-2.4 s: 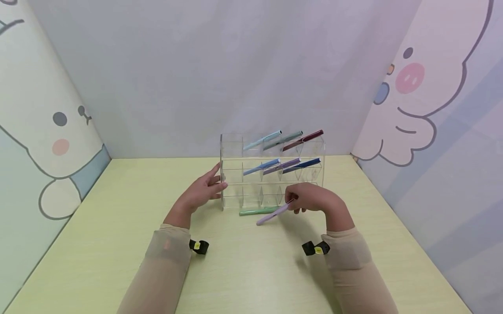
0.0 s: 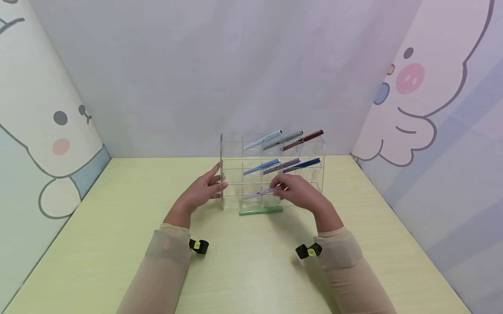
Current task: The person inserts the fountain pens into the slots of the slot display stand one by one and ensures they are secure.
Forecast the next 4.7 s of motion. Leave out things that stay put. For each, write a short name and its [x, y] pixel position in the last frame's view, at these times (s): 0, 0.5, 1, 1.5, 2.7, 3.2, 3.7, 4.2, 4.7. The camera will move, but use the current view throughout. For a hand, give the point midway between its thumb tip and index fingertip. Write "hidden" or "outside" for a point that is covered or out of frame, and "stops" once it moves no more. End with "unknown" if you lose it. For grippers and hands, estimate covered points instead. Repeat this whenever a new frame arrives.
light green fountain pen: [261, 211] [261, 211] [261, 211] [261, 211] [266, 215] [272, 215] [287, 211] [300, 188] [294, 187]
right hand: [272, 193] [270, 195] [284, 186] [286, 207] [282, 223] [287, 216] [294, 200] [313, 182] [306, 183]

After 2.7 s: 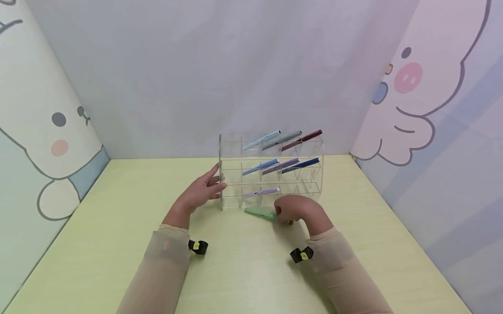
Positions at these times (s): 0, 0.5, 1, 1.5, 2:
light green fountain pen: [266, 215] [272, 215] [286, 211] [299, 188] [293, 187]
right hand: [281, 223] [286, 216] [293, 200] [312, 182] [305, 183]

